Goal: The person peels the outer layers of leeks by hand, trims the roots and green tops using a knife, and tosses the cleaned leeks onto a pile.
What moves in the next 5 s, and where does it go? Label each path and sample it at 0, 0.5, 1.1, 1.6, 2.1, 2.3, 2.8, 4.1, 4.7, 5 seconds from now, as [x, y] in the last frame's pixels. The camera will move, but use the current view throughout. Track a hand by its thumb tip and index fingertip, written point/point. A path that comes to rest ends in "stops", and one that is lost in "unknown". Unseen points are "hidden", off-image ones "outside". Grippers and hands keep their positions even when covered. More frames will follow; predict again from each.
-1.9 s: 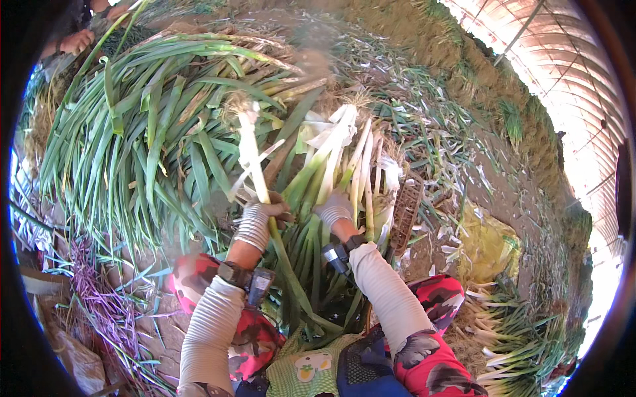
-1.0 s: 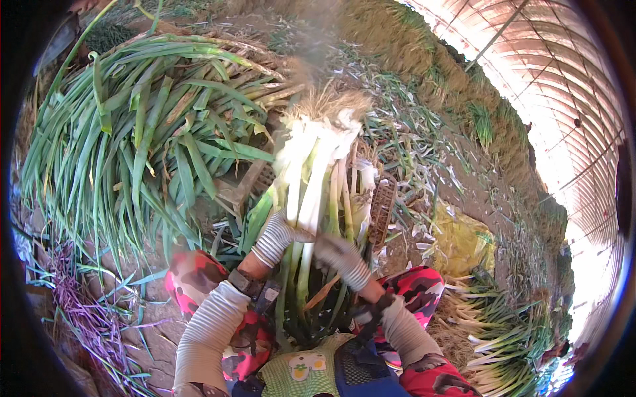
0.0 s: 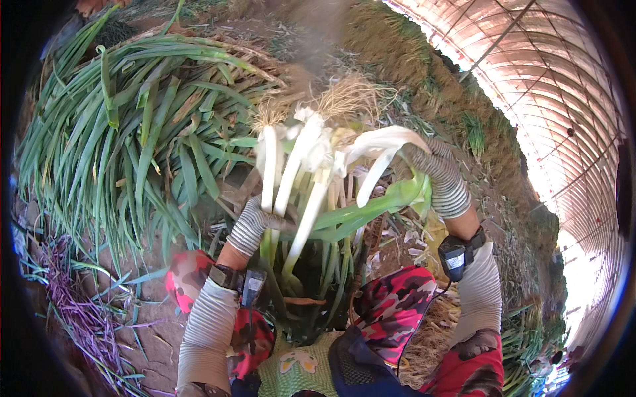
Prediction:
bunch of leeks with bushy roots: [288, 213] [292, 207] [303, 221] [313, 234] [262, 223] [267, 216] [293, 227] [291, 215] [294, 226] [307, 228]
white and green outer leek leaf: [409, 184] [435, 205] [417, 169] [390, 143] [462, 147] [354, 237] hidden hidden hidden hidden
left hand: [288, 222]/[289, 195] [290, 192]/[282, 172] [308, 201]/[308, 177] [320, 253]/[319, 204] [273, 235]/[277, 187] [270, 233]/[270, 184] [296, 242]/[298, 195] [294, 220]/[291, 182] [296, 222]/[302, 182] [306, 237]/[315, 210]
right hand: [408, 147]/[387, 135] [424, 178]/[400, 146] [411, 142]/[406, 119] [381, 112]/[379, 97] [475, 133]/[472, 141] [387, 227]/[383, 217] [330, 211]/[329, 192] [420, 140]/[438, 99] [339, 177]/[343, 162] [345, 166]/[354, 160]

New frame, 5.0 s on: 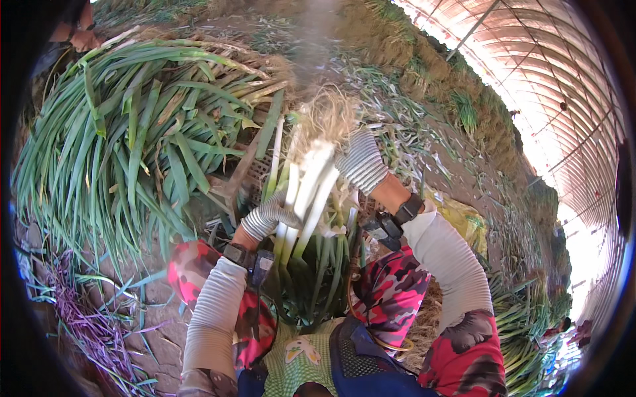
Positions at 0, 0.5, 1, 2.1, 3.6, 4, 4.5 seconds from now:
bunch of leeks with bushy roots: [296, 213] [303, 210] [310, 213] [310, 222] [278, 225] [303, 240] [327, 236]
left hand: [296, 222]/[304, 195] [313, 218]/[310, 193] [325, 221]/[311, 183] [313, 210]/[315, 189] [281, 236]/[295, 200] [309, 253]/[315, 228] [351, 250]/[354, 224]
right hand: [329, 149]/[337, 143] [424, 97]/[430, 95] [338, 172]/[340, 139] [331, 153]/[329, 142] [323, 149]/[327, 126] [392, 158]/[389, 154] [391, 195]/[384, 183]

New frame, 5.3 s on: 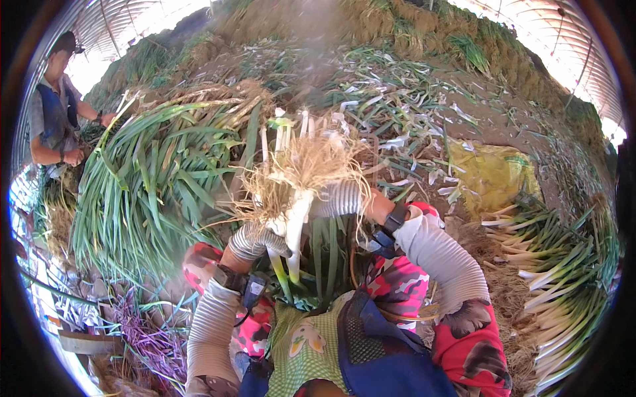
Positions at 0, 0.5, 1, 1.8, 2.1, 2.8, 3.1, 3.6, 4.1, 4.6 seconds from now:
bunch of leeks with bushy roots: [283, 238] [282, 195] [294, 220] [562, 289] [548, 277] hidden hidden hidden hidden hidden
bunch of four leeks: [281, 186] [281, 186] [281, 186] [281, 186] [281, 186] [281, 186] [281, 186] [291, 182] [278, 193] [257, 189]
left hand: [285, 250]/[292, 219] [286, 190]/[292, 173] [287, 194]/[300, 188] [235, 169]/[243, 152] [299, 249]/[305, 239] [286, 225]/[290, 218] [269, 195]/[266, 185] [290, 193]/[277, 188] [277, 193]/[280, 187] [259, 195]/[262, 186]
right hand: [316, 207]/[308, 197] [375, 128]/[348, 97] [288, 182]/[285, 175] [549, 292]/[546, 297] [514, 301]/[516, 305] [336, 205]/[335, 198] [299, 189]/[297, 174] [300, 189]/[307, 178] [280, 181]/[286, 186] [290, 183]/[298, 179]

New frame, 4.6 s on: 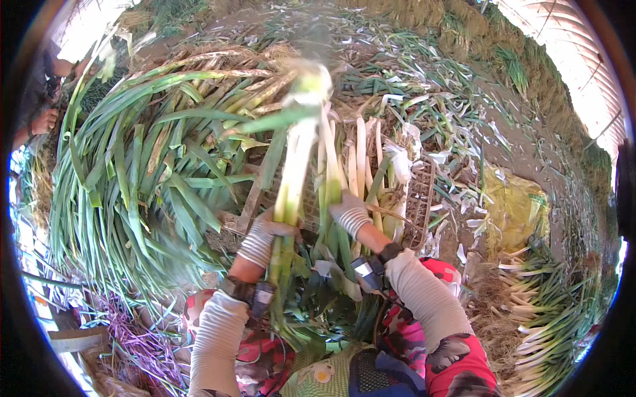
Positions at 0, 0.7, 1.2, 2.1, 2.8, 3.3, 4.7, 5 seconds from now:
bunch of four leeks: [286, 208] [310, 210] [326, 212] [258, 289] [257, 344] [246, 375] [280, 383] [289, 376]
left hand: [294, 227]/[295, 208] [316, 224]/[319, 214] [324, 210]/[327, 202] [290, 343]/[282, 301] [275, 382]/[261, 346] outside/[257, 376] outside/[268, 377] outside/[268, 353]
right hand: [329, 204]/[338, 196] [324, 219]/[327, 221] [318, 247]/[322, 244] [356, 183]/[376, 143] [378, 220]/[374, 203] [348, 250]/[342, 220] [431, 242]/[422, 187] [413, 272]/[406, 263]

